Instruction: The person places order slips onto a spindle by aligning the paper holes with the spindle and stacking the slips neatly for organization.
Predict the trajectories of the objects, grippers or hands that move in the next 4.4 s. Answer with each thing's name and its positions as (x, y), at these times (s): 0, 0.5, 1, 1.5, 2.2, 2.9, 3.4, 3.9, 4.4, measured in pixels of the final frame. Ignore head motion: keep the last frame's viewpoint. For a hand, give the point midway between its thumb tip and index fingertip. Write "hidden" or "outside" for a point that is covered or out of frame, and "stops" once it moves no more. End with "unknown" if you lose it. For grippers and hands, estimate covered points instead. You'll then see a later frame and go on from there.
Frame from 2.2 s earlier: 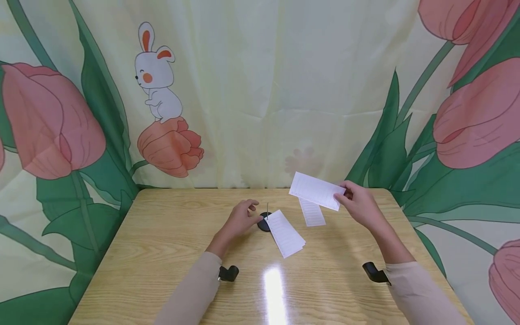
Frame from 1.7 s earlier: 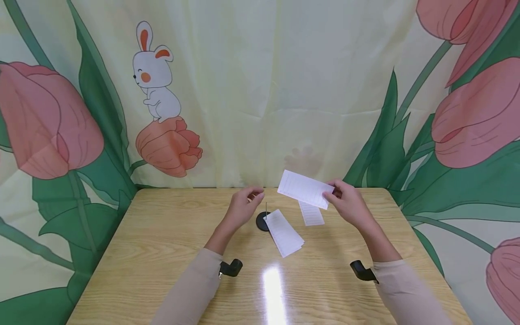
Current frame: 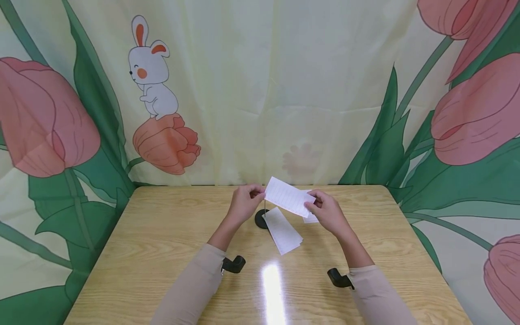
white paper order slip: (289, 197) (289, 198) (289, 200) (289, 200) (288, 202) (288, 204) (289, 209) (284, 219) (283, 226)
left hand: (268, 194) (268, 196) (268, 197) (269, 197) (267, 197) (267, 199) (269, 203) (268, 207) (268, 211)
right hand: (309, 201) (309, 202) (308, 204) (308, 205) (306, 207) (306, 209) (306, 214) (302, 229) (296, 234)

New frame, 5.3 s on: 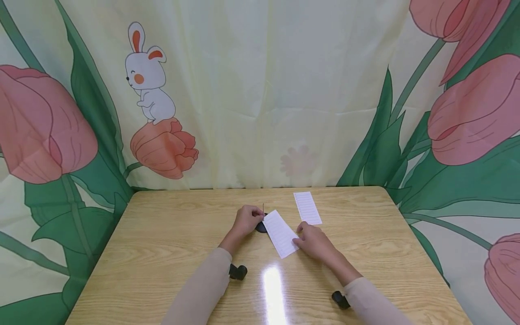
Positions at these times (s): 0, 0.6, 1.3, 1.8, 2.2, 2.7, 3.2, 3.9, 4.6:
white paper order slip: (307, 209) (307, 209) (307, 209) (305, 211) (305, 211) (307, 209) (312, 212) (325, 211) (313, 203)
right hand: (299, 237) (322, 218) (318, 218) (319, 218) (319, 218) (322, 221) (329, 217) (343, 215) (336, 205)

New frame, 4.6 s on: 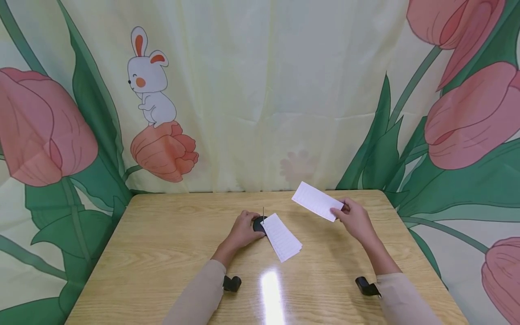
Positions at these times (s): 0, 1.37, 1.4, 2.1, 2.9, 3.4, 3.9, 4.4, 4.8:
white paper order slip: (318, 201) (293, 188) (292, 188) (285, 192) (289, 200) (288, 203) stops
left hand: (265, 226) (263, 203) (263, 202) (262, 190) (265, 201) stops
right hand: (336, 208) (313, 193) (312, 193) (303, 197) (307, 205) stops

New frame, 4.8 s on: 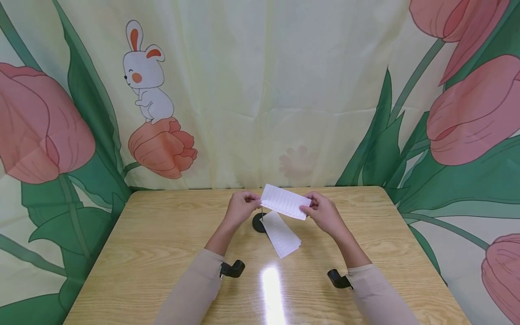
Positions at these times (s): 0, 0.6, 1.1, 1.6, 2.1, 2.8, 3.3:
white paper order slip: (286, 202) (286, 208) (282, 217) (280, 226) (280, 231) stops
left hand: (263, 202) (264, 206) (264, 208) (265, 212) (265, 216) stops
right hand: (304, 205) (303, 215) (301, 225) (297, 236) stops

